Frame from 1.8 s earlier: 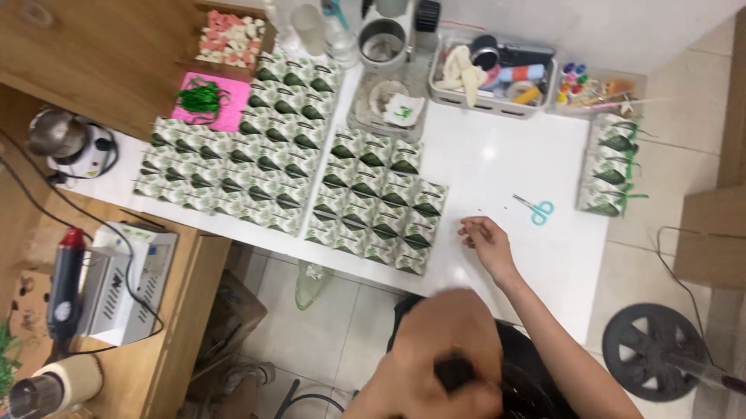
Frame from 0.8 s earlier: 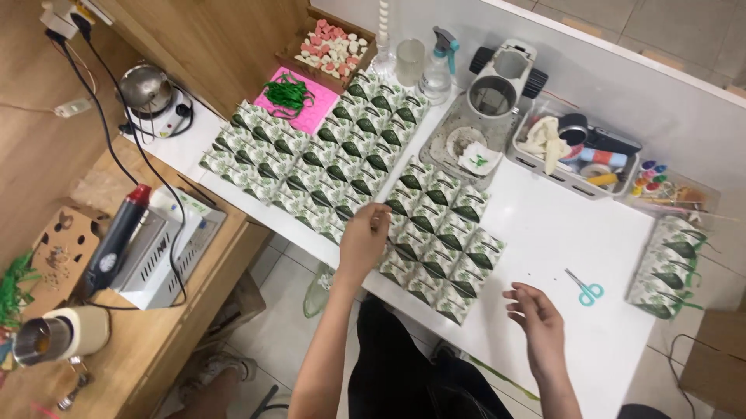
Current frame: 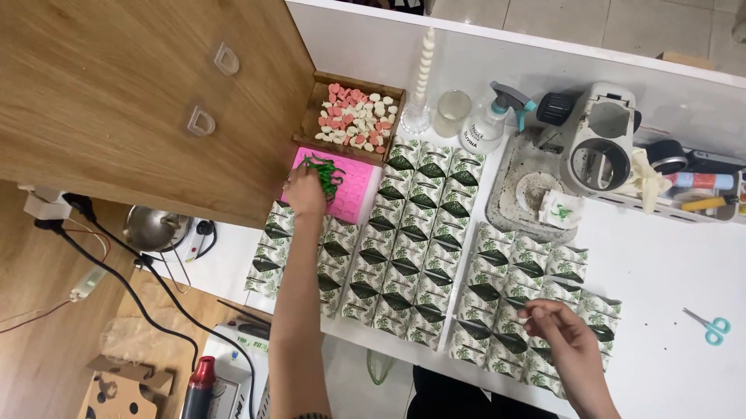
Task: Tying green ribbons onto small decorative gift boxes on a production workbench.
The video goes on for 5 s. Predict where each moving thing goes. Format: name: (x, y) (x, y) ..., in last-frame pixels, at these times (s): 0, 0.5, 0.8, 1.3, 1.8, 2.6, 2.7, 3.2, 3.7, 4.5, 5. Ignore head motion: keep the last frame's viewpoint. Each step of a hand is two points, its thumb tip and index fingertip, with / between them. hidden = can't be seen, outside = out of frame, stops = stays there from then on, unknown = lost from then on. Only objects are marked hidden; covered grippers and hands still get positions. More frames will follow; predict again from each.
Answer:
bunch of green ribbons: (319, 173) (296, 139) (303, 117) hidden outside outside outside stops
left hand: (313, 178)/(313, 176) (270, 129)/(260, 121) (269, 95)/(269, 88) outside outside (645, 246)/(652, 233) (664, 246)/(676, 227) outside outside outside outside
right hand: (539, 310)/(527, 306) (551, 321)/(537, 317) (562, 329)/(544, 325) (637, 357)/(615, 346) outside outside outside outside outside outside outside

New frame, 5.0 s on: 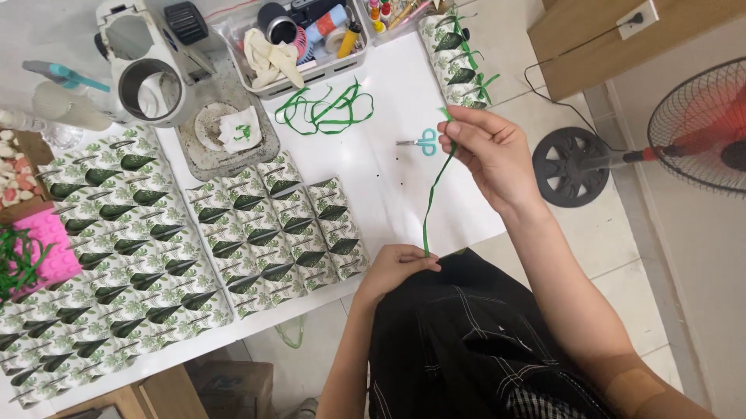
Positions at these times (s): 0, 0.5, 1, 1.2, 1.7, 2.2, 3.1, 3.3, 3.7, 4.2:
single green ribbon: (434, 186) (452, 162) (462, 160) (451, 172) (457, 182) (440, 190) (426, 190) (423, 190) (410, 201) (413, 210)
small leaf-patterned gift box: (326, 196) (326, 196) (326, 196) (326, 196) (327, 200) (408, 196) (415, 209) (416, 210) (418, 209) (415, 217)
left hand: (430, 259)/(433, 256) (428, 245)/(439, 247) (439, 249)/(437, 236) (425, 254)/(409, 242) (304, 197)/(307, 185) (384, 201)/(390, 194) (406, 214)/(400, 203) (408, 212)/(404, 207) (379, 225)/(380, 221) (365, 245)/(367, 245)
right hand: (455, 128)/(450, 111) (510, 81)/(502, 81) (488, 82)/(484, 86) (443, 134)/(438, 135) (447, 157)/(439, 155) (435, 185)/(425, 171) (410, 199)/(405, 187) (410, 201)/(405, 191) (433, 191)/(430, 187) (451, 190)/(445, 187)

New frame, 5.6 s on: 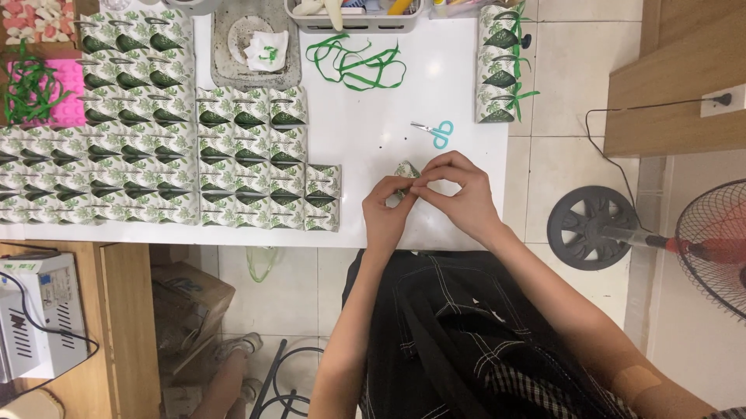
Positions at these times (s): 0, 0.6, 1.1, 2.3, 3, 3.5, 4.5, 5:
single green ribbon: (411, 190) (410, 187) (404, 190) (422, 211) (421, 202) (420, 205) (413, 186) (409, 189)
small leaf-patterned gift box: (406, 179) (408, 188) (406, 186) (405, 194) (408, 196) (408, 197) (412, 173) (410, 174)
left hand: (416, 191)/(415, 182) (404, 195)/(404, 188) (406, 205)/(407, 199) (407, 237)/(406, 232) (384, 236)/(386, 233) (384, 238)/(383, 235) (410, 197)/(387, 187) (408, 190)/(396, 185)
right hand: (418, 190)/(419, 183) (416, 179)/(412, 180) (429, 179)/(422, 179) (440, 184)/(438, 185) (455, 169)/(455, 172) (452, 181)/(450, 179) (418, 191)/(426, 175) (416, 186)/(422, 184)

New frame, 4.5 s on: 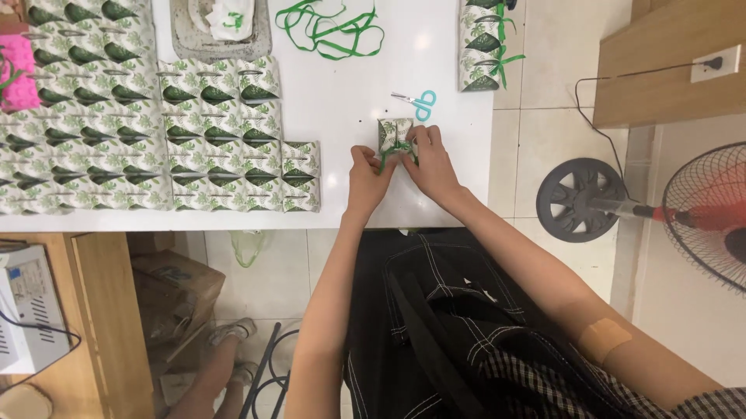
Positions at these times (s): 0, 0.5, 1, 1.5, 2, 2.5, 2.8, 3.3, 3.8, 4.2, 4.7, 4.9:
single green ribbon: (397, 150) (394, 154) (389, 140) (393, 142) (400, 138) (403, 141) (403, 137) (403, 135) (410, 140) stops
small leaf-patterned gift box: (396, 136) (395, 137) (391, 126) (397, 128) (401, 122) (403, 125) (405, 122) (402, 120) (408, 122) stops
left hand: (395, 162)/(370, 152) (393, 155)/(380, 151) (376, 141)/(377, 146) (387, 137)/(379, 144) (393, 136)/(384, 140) (390, 136)/(383, 142) (392, 133)/(385, 140) (389, 135)/(379, 142) (390, 138)/(389, 142) (396, 142)/(393, 142) (400, 141)/(401, 138) (401, 144)/(402, 137)
right hand: (402, 155)/(411, 137) (400, 150)/(407, 147) (396, 135)/(399, 132) (398, 143)/(405, 142) (407, 139)/(422, 131) (415, 140)/(420, 141) (418, 137)/(421, 138) (416, 137)/(423, 138) (422, 154)/(419, 149) (420, 155)/(417, 153) (414, 147)/(415, 126) (414, 146)/(412, 138)

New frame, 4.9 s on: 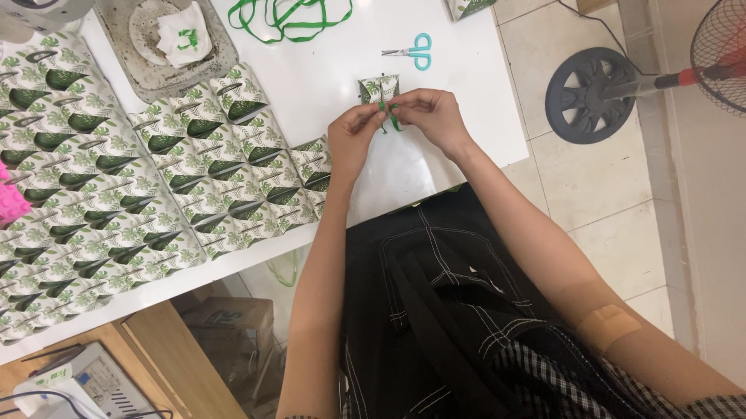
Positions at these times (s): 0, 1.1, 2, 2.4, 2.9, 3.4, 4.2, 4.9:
single green ribbon: (387, 111) (386, 122) stops
small leaf-patterned gift box: (379, 92) (379, 103) stops
left hand: (383, 114)/(382, 106) (389, 128)/(390, 115) (395, 129)/(396, 120) (392, 123)/(389, 118) (393, 123)/(389, 120) (392, 126)/(382, 118) (390, 124)/(386, 116) (388, 130)/(386, 125)
right hand: (397, 112)/(392, 103) (394, 131)/(387, 120) (397, 113)/(400, 117) (397, 113)/(402, 117) (400, 111)/(402, 116) (399, 113)/(401, 119) (396, 113)/(399, 120) (396, 121)/(396, 121)

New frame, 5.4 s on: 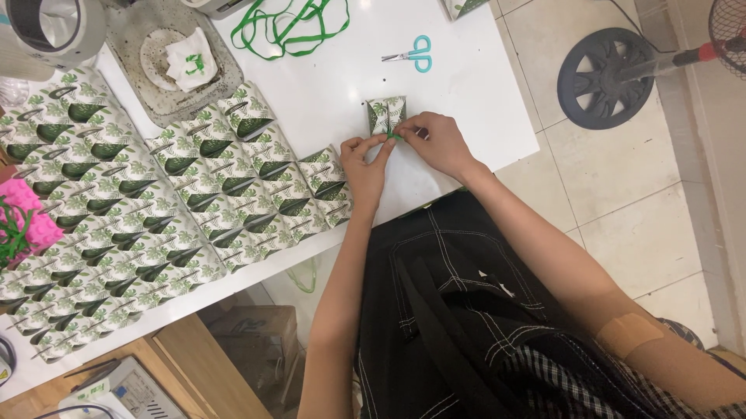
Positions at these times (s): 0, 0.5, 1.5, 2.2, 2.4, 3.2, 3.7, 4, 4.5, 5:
left hand: (393, 143)/(385, 138) (394, 145)/(389, 139) (396, 145)/(388, 128) (385, 135)/(381, 125) (385, 136)/(380, 129) (374, 132)/(369, 129) (371, 131)/(358, 120) (357, 128)/(342, 86) (397, 140)/(386, 97) (404, 129)/(386, 98)
right hand: (401, 133)/(399, 129) (405, 132)/(403, 132) (402, 136)/(402, 132) (403, 129)/(404, 126) (402, 124)/(403, 121) (410, 120)/(410, 119) (413, 117)/(415, 116) (438, 105)/(428, 117) (412, 122)/(404, 127) (412, 130)/(407, 132)

